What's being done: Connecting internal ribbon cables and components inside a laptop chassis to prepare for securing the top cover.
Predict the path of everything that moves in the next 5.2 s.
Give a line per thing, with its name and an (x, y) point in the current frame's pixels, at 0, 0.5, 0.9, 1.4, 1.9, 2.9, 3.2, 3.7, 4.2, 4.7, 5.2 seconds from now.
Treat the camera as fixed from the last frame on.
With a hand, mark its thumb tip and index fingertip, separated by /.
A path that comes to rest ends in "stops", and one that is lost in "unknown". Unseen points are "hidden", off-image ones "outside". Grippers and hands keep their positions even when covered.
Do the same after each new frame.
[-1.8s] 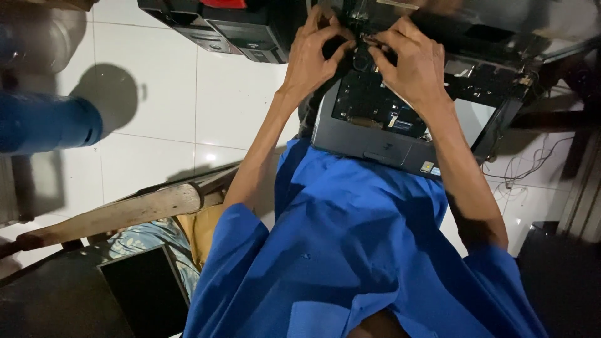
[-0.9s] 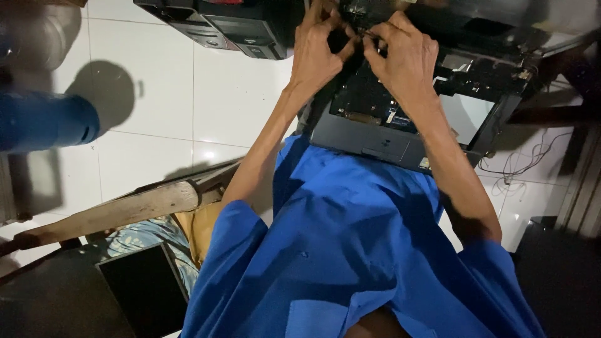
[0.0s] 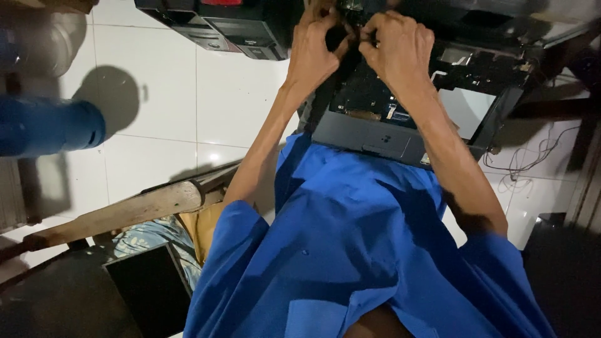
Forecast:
white ribbon cable with black lead: hidden (386, 80) (393, 80) (420, 100) (447, 121) (404, 89) (404, 90) (396, 86) (397, 85) (394, 85) (421, 103)
left hand: (351, 34)/(344, 32) (352, 33)/(346, 30) (352, 34)/(345, 31) (351, 32)/(344, 29) (356, 52)/(367, 35) (369, 54)/(351, 40) (368, 53)/(353, 40) (370, 52)/(348, 31) (368, 53)/(350, 41) stops
right hand: (369, 37)/(370, 32) (370, 35)/(369, 28) (389, 36)/(390, 18) (377, 52)/(375, 44) (379, 54)/(378, 41) (382, 40)/(386, 35) (380, 41)/(385, 37) (381, 42)/(394, 51) (380, 37)/(384, 30) (383, 40)/(393, 52) (383, 51)/(377, 42)

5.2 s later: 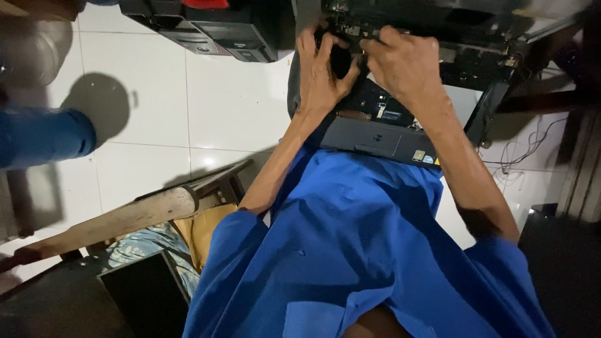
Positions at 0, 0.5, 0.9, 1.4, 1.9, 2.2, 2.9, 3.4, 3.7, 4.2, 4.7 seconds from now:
white ribbon cable with black lead: (411, 103) (440, 121) (439, 120) (438, 120) (437, 118) (436, 117) (437, 116) (417, 104) (405, 97) (385, 85) (394, 87)
left hand: (357, 57)/(342, 46) (338, 34)/(334, 25) (332, 37)/(332, 31) (337, 31)/(330, 29) (340, 29)/(335, 29) (343, 34)/(340, 30) (346, 35)/(342, 32) (337, 33)/(338, 30) (333, 30)/(336, 30) stops
right hand: (372, 52)/(366, 43) (363, 53)/(364, 45) (364, 51)/(358, 46) (364, 51)/(354, 44) (358, 46)/(354, 45) (357, 45)/(358, 44) (356, 43)/(355, 41) (357, 41)/(353, 32) (356, 37)/(356, 29) (357, 37)/(354, 32) (362, 36)/(363, 26)

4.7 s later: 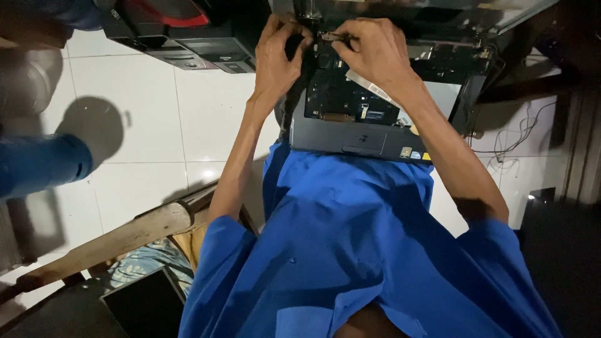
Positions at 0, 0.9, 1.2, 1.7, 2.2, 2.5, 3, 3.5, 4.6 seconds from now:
white ribbon cable with black lead: (373, 88) (422, 116) (419, 114) (418, 114) (416, 114) (412, 111) hidden hidden (356, 84)
left hand: (305, 38)/(306, 39) (308, 51)/(299, 40) (308, 40)/(301, 31) (312, 39)/(307, 36) (311, 34)/(306, 34) (311, 35)/(304, 34) (310, 42)/(310, 37) (312, 42)/(310, 38) (304, 38)/(302, 38)
right hand: (337, 41)/(336, 32) (345, 62)/(341, 52) (346, 62)/(337, 53) (340, 57)/(332, 48) (333, 53)/(324, 45) (337, 59)/(334, 52) (340, 48)/(332, 46) (331, 47)/(325, 38) (323, 42)/(319, 38)

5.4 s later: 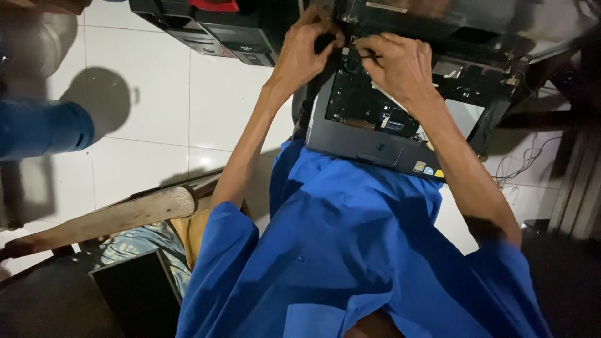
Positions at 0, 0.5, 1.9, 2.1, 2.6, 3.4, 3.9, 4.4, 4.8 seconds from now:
white ribbon cable with black lead: (387, 95) (394, 100) (401, 101) (400, 100) (400, 100) (399, 101) (397, 100) stops
left hand: (338, 38)/(339, 42) (335, 37)/(340, 38) (342, 39)/(341, 39) (343, 40)/(340, 39) (341, 37)/(336, 40) (337, 42)/(330, 11) (332, 44)/(334, 30) (323, 33)/(328, 38) (326, 31)/(329, 29)
right hand: (372, 53)/(364, 52) (370, 53)/(363, 48) (373, 62)/(355, 50) (374, 63)/(356, 49) (364, 62)/(356, 49) (367, 46)/(364, 40) (357, 39)/(362, 35) (358, 39)/(360, 36) (352, 39)/(356, 41)

